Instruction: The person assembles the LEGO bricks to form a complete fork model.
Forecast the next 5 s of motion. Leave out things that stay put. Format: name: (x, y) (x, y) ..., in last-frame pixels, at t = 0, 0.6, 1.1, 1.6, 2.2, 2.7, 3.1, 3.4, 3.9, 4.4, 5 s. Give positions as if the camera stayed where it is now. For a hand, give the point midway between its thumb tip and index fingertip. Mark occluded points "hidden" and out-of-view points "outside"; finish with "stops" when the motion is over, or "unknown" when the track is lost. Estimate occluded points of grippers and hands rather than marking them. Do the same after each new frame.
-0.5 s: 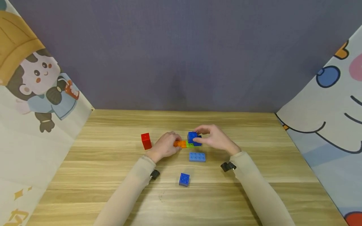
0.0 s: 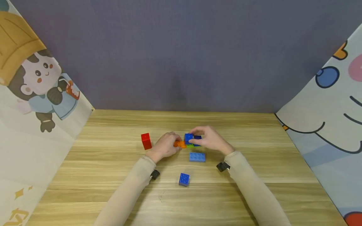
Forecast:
left hand: (183, 146) (183, 146) (183, 146) (183, 146) (183, 145) (183, 145) (182, 144) (181, 144) (178, 155) (181, 165) (188, 177)

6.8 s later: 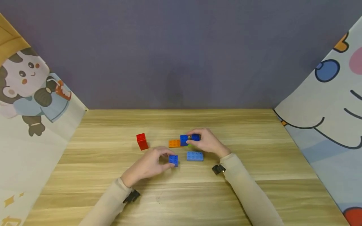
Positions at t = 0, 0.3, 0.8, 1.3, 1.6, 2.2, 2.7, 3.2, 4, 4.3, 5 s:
dark blue square brick: (174, 161) (170, 153) (168, 145) (169, 142) (171, 141) stops
left hand: (176, 162) (172, 154) (170, 145) (171, 142) (173, 141) stops
right hand: (187, 140) (187, 140) (187, 140) (187, 140) (187, 139) (187, 140) (187, 140) (187, 140) (187, 140) (190, 138) (195, 138)

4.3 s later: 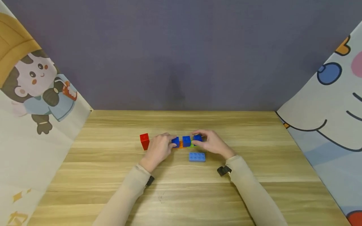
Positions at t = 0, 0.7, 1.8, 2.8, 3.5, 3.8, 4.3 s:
light blue long brick: (197, 157) (197, 157) (197, 155) (185, 155) (185, 158) stops
left hand: (177, 142) (178, 141) (195, 156) (181, 156) (180, 148) (178, 139) (178, 141)

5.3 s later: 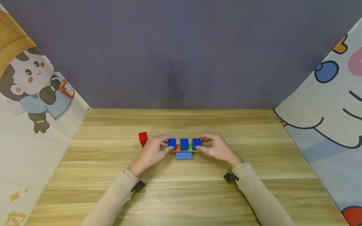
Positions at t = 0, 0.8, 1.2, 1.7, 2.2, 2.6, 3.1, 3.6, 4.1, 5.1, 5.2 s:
left hand: (175, 144) (175, 150) (176, 150) (181, 153) (180, 155) (180, 156) (180, 157) (181, 158) (180, 158) (183, 153) (183, 153)
right hand: (197, 144) (198, 150) (198, 150) (198, 151) (195, 152) (190, 155) (190, 157) (190, 157) (190, 157) (195, 151) (195, 151)

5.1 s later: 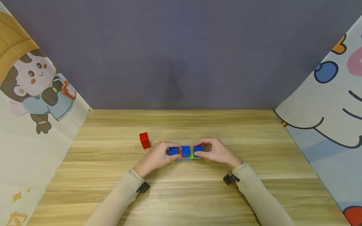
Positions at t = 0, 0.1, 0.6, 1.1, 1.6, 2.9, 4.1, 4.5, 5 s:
dark blue square brick: (186, 151) (186, 151) (185, 152) (186, 151) (186, 151) (200, 139) stops
dark blue square brick: (173, 151) (173, 151) (173, 152) (173, 151) (174, 151) (188, 137) stops
dark blue square brick: (198, 150) (198, 150) (198, 150) (198, 150) (198, 150) (212, 139) stops
orange flat plate: (180, 154) (180, 153) (180, 153) (180, 154) (180, 153) (193, 142) stops
lime green flat plate: (192, 155) (192, 155) (192, 155) (192, 155) (192, 152) hidden (205, 146) stops
light blue long brick: (185, 159) (185, 159) (185, 159) (185, 159) (185, 159) (198, 147) stops
red brick stack: (145, 141) (145, 141) (145, 141) (145, 141) (145, 141) (145, 141) (145, 140) (147, 142) (162, 151)
left hand: (183, 153) (183, 153) (183, 153) (183, 153) (183, 153) (175, 146) (145, 136) (146, 141) (163, 150)
right hand: (195, 151) (195, 152) (195, 151) (194, 151) (189, 152) (202, 140) (205, 136) (203, 139) (203, 140)

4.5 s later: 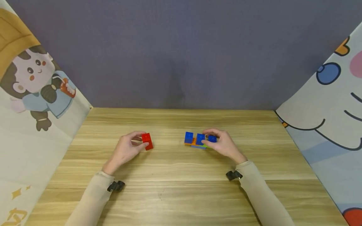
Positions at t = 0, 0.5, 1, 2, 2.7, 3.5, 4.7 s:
dark blue square brick: (201, 139) (201, 139) (201, 139) (201, 139) (200, 138) (195, 136) (185, 140)
dark blue square brick: (189, 137) (189, 137) (189, 137) (189, 137) (187, 136) (182, 135) (171, 141)
dark blue square brick: (212, 139) (212, 139) (212, 139) (212, 139) (211, 138) (208, 136) (200, 140)
orange flat plate: (193, 143) (193, 143) (193, 143) (193, 143) (192, 142) (187, 140) (177, 146)
lime green flat plate: (205, 146) (205, 146) (205, 146) (205, 146) (204, 146) (200, 145) (191, 149)
light blue long brick: (199, 147) (199, 147) (199, 147) (199, 147) (198, 147) (193, 146) (184, 151)
red brick stack: (147, 141) (163, 150) (180, 156) (181, 157) stops
left hand: (147, 140) (164, 149) (182, 155) (183, 157) (181, 158) (181, 160) (181, 161)
right hand: (204, 139) (203, 139) (203, 140) (203, 140) (202, 138) (198, 136) (188, 141)

